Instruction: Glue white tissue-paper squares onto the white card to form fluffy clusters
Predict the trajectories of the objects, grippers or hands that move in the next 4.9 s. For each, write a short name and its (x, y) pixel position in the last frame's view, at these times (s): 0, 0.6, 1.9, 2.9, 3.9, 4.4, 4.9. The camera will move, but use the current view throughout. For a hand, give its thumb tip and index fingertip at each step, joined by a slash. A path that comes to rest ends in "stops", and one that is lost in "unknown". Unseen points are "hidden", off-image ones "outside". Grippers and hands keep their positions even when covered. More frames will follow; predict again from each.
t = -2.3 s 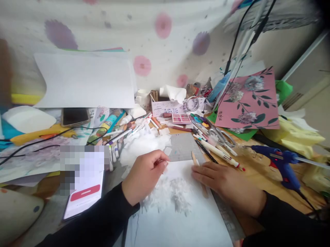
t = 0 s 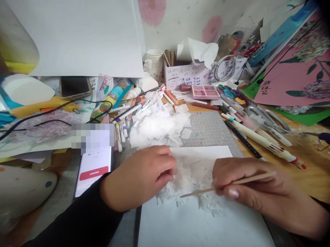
pointed wooden craft stick: (229, 185) (212, 195) (225, 178) hidden hidden hidden hidden
left hand: (170, 175)/(167, 181) (159, 162)/(160, 169) (131, 122)/(133, 128) (119, 127)/(123, 137) unknown
right hand: (222, 188)/(219, 190) (213, 198)/(199, 197) (220, 181)/(210, 179) (308, 65)/(311, 70) unknown

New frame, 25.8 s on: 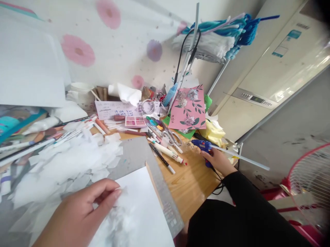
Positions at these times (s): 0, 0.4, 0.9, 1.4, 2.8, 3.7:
pointed wooden craft stick: (154, 185) (154, 185) (154, 185) (165, 190) (166, 170) (160, 170)
white tissue-paper square: hidden (126, 195) (121, 191) (124, 196) (140, 208) (138, 209)
right hand: (203, 153)/(205, 151) (184, 178)/(179, 179) (154, 186)/(147, 182) (165, 180)/(165, 187) (160, 178)/(162, 181) (155, 176)/(158, 179)

